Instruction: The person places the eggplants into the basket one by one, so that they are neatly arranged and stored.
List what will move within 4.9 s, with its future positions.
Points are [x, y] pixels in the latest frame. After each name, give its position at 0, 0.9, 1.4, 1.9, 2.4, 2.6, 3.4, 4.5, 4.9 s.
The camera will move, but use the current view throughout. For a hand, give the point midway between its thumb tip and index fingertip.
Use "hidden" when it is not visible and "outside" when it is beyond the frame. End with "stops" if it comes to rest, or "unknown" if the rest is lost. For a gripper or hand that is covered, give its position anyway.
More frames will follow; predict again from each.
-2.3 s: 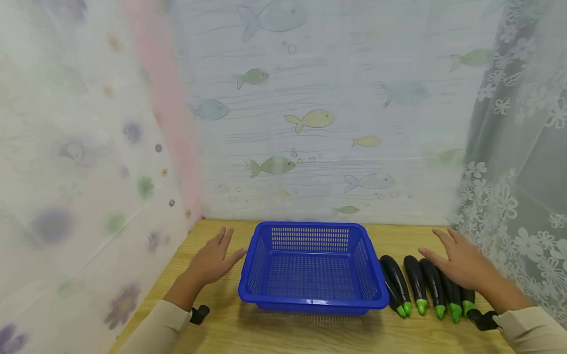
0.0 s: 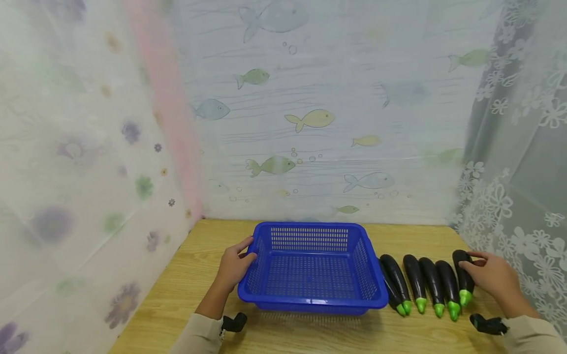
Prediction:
dark purple eggplant with green stem: [463, 275] [431, 253] [405, 246] [382, 245] [359, 245] [348, 245] [316, 249] [285, 265] [280, 269]
right hand: [462, 258] [429, 234] [403, 227] [378, 226] [355, 225] [345, 225] [313, 230] [285, 248] [281, 252]

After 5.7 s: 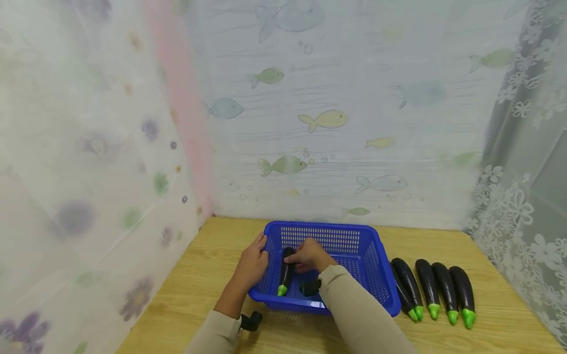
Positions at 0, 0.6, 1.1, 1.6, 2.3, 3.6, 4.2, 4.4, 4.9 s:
right hand: [288, 258] [288, 255] [288, 245] [299, 238] [336, 234] [420, 250] [456, 259] [459, 266] [457, 273]

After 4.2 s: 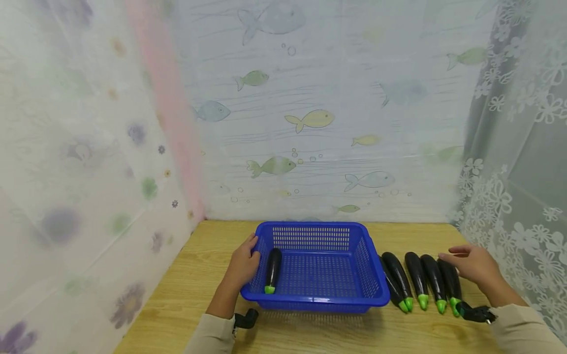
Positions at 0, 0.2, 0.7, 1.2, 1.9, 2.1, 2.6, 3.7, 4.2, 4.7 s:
dark purple eggplant with green stem: [451, 286] [451, 286] [452, 285] [451, 282] [438, 267] [433, 263] [418, 252] [380, 246] [360, 242] [342, 244]
right hand: [443, 250] [445, 257] [444, 264] [445, 262] [436, 244] [431, 240] [417, 231] [378, 225] [358, 222] [340, 224]

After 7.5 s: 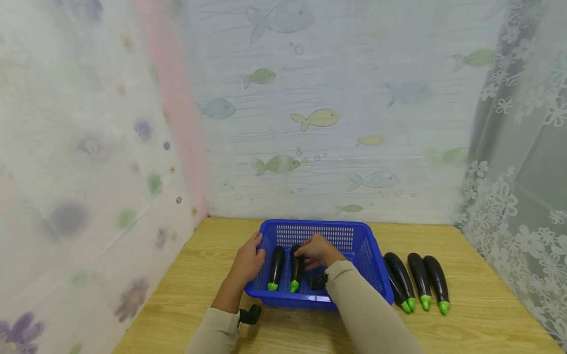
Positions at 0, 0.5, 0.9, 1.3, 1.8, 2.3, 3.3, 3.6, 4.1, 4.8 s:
right hand: [295, 252] [291, 254] [290, 253] [291, 253] [293, 246] [295, 237] [333, 229] [354, 229] [387, 234] [424, 247]

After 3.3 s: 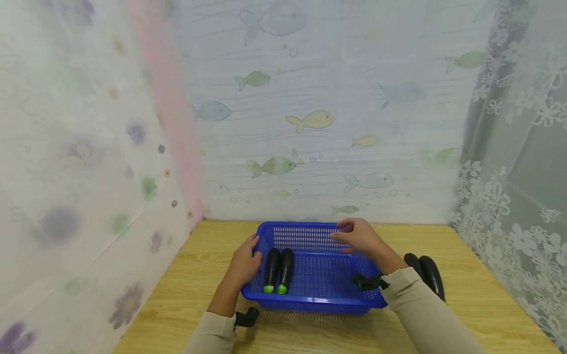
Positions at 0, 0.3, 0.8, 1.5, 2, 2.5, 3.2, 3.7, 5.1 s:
dark purple eggplant with green stem: [433, 279] [433, 279] [433, 279] [433, 279] [433, 279] [435, 282] [435, 277] [431, 268] [392, 244]
right hand: [330, 231] [350, 230] [383, 235] [420, 247] [424, 254] [424, 261] [427, 254] [425, 244] [389, 223]

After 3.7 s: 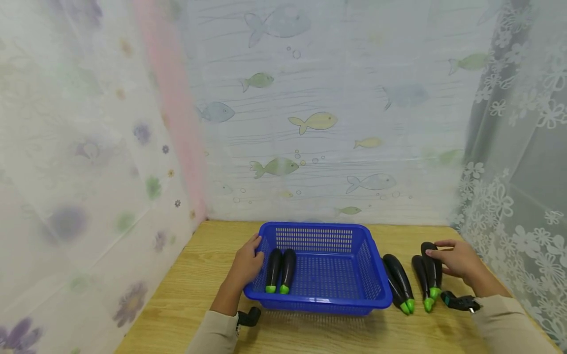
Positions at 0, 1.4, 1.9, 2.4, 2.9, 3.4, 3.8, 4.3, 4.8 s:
dark purple eggplant with green stem: [432, 268] [395, 244] [374, 241] [357, 245] [341, 251] [330, 254] [325, 257] [317, 260] [310, 265]
right hand: [428, 245] [392, 224] [371, 222] [354, 225] [338, 231] [327, 236] [323, 238] [315, 242] [308, 247]

